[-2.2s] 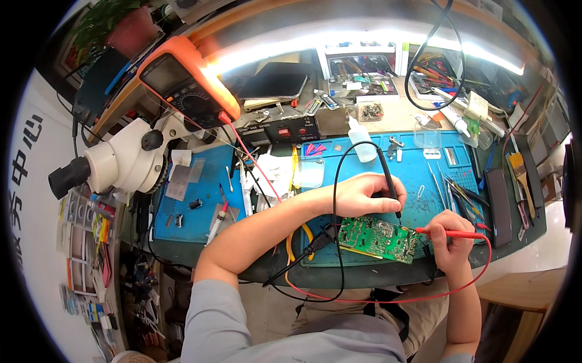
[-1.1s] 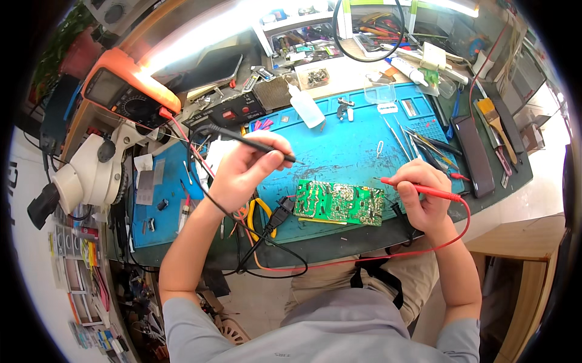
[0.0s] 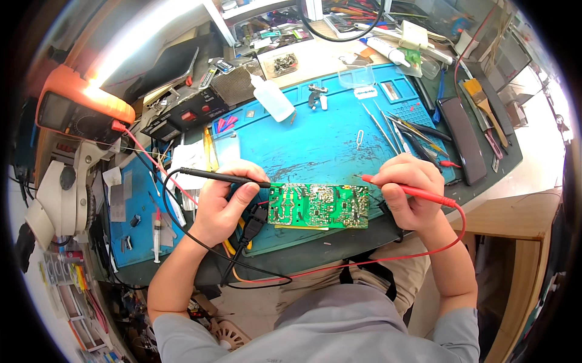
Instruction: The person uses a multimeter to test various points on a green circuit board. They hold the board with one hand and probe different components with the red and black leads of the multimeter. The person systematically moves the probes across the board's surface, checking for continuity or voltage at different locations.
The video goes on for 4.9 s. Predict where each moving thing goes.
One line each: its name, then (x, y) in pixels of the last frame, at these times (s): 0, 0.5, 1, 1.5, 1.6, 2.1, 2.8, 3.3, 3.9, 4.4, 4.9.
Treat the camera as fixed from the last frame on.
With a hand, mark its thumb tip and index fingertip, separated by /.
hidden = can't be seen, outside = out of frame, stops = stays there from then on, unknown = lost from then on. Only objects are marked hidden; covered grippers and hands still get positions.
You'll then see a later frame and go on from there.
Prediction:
black multimeter probe: (226, 178) (225, 179) (226, 180) (226, 180) (225, 179) (225, 179) (225, 179) (238, 173) stops
red multimeter probe: (409, 191) (409, 191) (407, 185) (407, 180) (406, 181) (406, 180) (408, 179) (412, 178) (410, 178) (405, 183) (406, 181)
right hand: (378, 185)/(380, 181) (376, 187)/(378, 183) (376, 183)/(377, 183) (377, 179)/(378, 181) (375, 181)/(377, 182) (377, 179)/(377, 181) (382, 174)/(383, 181) (390, 168)/(390, 182) (390, 169)/(390, 182) (390, 182)/(382, 180) (393, 176)/(387, 176)

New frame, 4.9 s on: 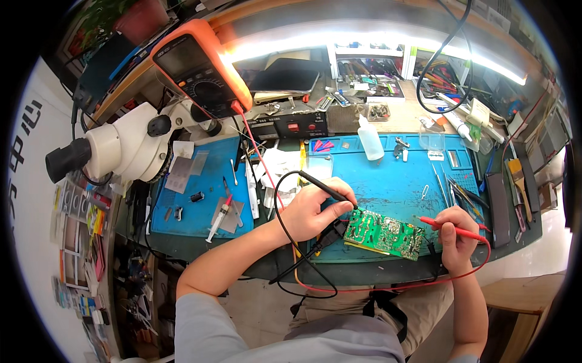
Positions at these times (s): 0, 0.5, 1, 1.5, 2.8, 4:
right hand: (445, 223)/(438, 225) (448, 207)/(438, 220) (439, 211)/(432, 222) (438, 211)/(431, 224) (442, 210)/(434, 225) (443, 208)/(435, 224)

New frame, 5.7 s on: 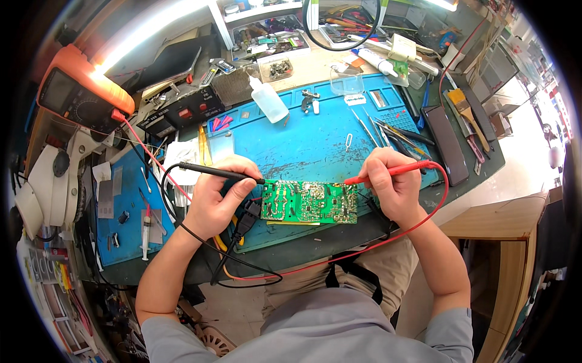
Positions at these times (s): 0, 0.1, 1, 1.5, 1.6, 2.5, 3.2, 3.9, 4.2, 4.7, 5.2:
black multimeter probe: hidden (222, 173) (222, 173) (223, 173) (223, 172) (224, 171) (228, 177) (234, 175) (236, 174) (234, 175) (224, 176)

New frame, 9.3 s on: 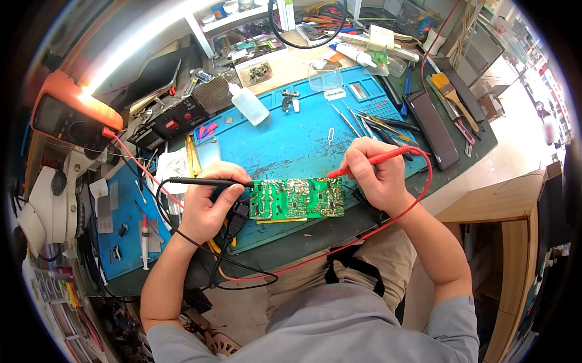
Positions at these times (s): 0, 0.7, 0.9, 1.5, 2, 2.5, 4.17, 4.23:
black multimeter probe: (211, 182) (211, 182) (211, 182) (210, 182) (209, 182) (202, 182) (272, 145) (273, 145)
left hand: (242, 188)/(242, 182) (240, 188)/(241, 182) (240, 188)/(241, 182) (240, 188)/(241, 183) (240, 188)/(241, 182) (237, 186)/(237, 177) (295, 166)/(295, 163) (295, 166)/(296, 163)

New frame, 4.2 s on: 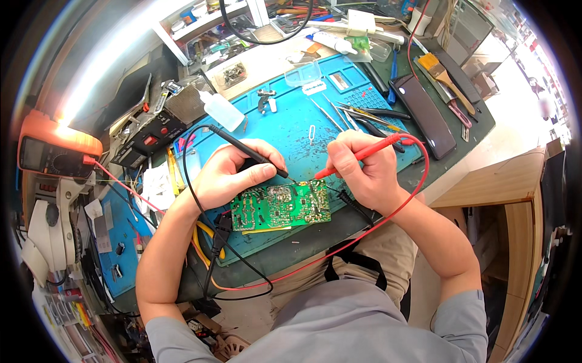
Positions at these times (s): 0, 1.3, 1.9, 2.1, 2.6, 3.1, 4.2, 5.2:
black multimeter probe: (248, 152) hidden (250, 151) (250, 151) (247, 152) hidden (284, 279) (286, 283)
red multimeter probe: (358, 155) (363, 155) (358, 156) (357, 156) (356, 156) (356, 157) (369, 170) (371, 193)
right hand: (328, 150)/(329, 160) (340, 144)/(346, 168) (331, 150)/(337, 167) (329, 150)/(336, 166) (326, 152)/(328, 163) (326, 151)/(329, 163) (341, 163)/(341, 178) (334, 186)/(351, 200)

